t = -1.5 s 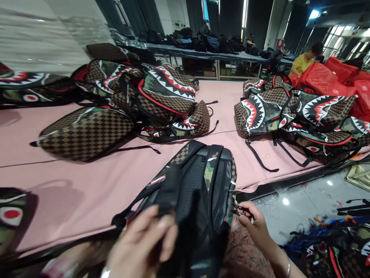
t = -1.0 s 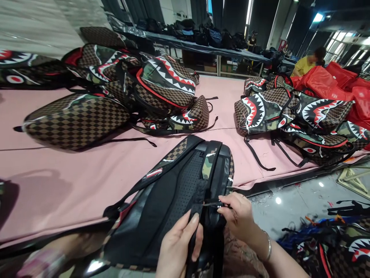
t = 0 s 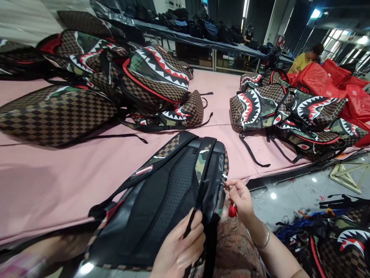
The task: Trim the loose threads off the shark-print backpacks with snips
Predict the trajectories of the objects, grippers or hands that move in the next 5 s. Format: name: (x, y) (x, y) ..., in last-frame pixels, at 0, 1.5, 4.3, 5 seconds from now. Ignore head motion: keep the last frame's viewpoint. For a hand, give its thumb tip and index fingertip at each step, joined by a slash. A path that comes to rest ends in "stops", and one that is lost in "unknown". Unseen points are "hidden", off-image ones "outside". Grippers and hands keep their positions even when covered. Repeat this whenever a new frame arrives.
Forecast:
shark-print checkered backpack: (165, 205) (186, 173) (188, 154) (184, 151)
small thread snips: (227, 187) (238, 175) (228, 187) (217, 153)
left hand: (198, 213)/(199, 226) (221, 169)/(218, 175) (185, 148)/(177, 153) (189, 140)/(183, 147)
right hand: (225, 192)/(221, 190) (240, 173)/(236, 179) (219, 198)/(225, 180) (223, 164)/(223, 159)

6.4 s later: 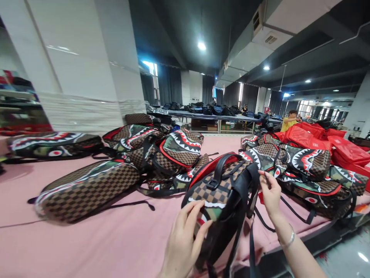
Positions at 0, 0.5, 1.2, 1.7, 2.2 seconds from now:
small thread snips: (262, 175) (242, 184) (238, 188) (234, 189) (232, 189)
left hand: (205, 224)/(203, 204) (220, 196)/(217, 195) (217, 185)/(217, 189) unknown
right hand: (261, 179)/(259, 174) (250, 193)/(243, 182) (242, 193)/(242, 187) (236, 193)/(238, 192) (236, 192)/(239, 192)

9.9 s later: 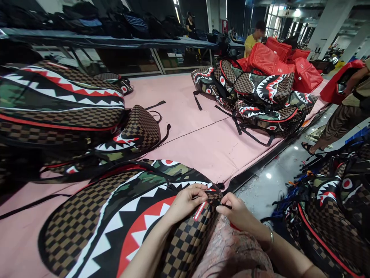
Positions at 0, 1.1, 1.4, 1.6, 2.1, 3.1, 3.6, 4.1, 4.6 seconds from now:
shark-print checkered backpack: (133, 224) (131, 230) (130, 232) (130, 232) (132, 226) (138, 222) (138, 223) (135, 224) (135, 231)
small thread snips: (220, 204) (209, 222) (202, 222) (203, 220) (226, 196) (218, 192) (213, 190) (208, 197) (200, 209)
left hand: (206, 197)/(207, 202) (188, 225)/(193, 222) (188, 228)/(195, 224) (184, 226)/(189, 227) (207, 197)/(207, 202) (182, 208)/(178, 200) (190, 227)/(194, 220) (189, 227)/(192, 222) (184, 230)/(187, 225)
right hand: (219, 208)/(223, 208) (214, 228)/(216, 225) (205, 231)/(210, 227) (208, 226)/(210, 225) (226, 200)/(228, 200) (220, 194)/(218, 191) (215, 193)/(214, 190) (210, 198)/(209, 196) (202, 208)/(201, 207)

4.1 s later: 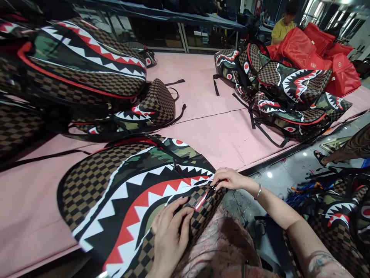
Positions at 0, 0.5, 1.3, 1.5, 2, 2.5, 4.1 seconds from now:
shark-print checkered backpack: (138, 201) (136, 208) (133, 211) (131, 212) (129, 211) (128, 213) (118, 221)
small thread snips: (212, 188) (202, 200) (216, 182) (214, 182) (215, 182) (212, 183) (201, 199)
left hand: (189, 217)/(192, 211) (183, 219)/(187, 214) (177, 220)/(181, 216) (175, 221)/(179, 218) (173, 221)/(177, 220) (171, 222)/(175, 221) (157, 235)/(163, 230)
right hand: (214, 190)/(213, 188) (204, 200)/(204, 198) (217, 183)/(216, 184) (216, 184)/(215, 184) (217, 183)/(218, 183) (214, 185)/(215, 185) (203, 198)/(203, 197)

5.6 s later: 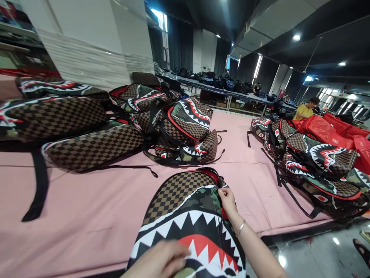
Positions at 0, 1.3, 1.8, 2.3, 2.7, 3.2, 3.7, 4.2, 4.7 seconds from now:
shark-print checkered backpack: (186, 228) hidden (211, 206) (228, 235) (210, 248) (208, 244) (205, 243) stops
small thread snips: (220, 186) (259, 225) (271, 243) outside outside outside outside outside outside
right hand: (220, 191)/(219, 192) (255, 224)/(253, 232) (268, 238)/(257, 239) outside outside outside outside outside outside

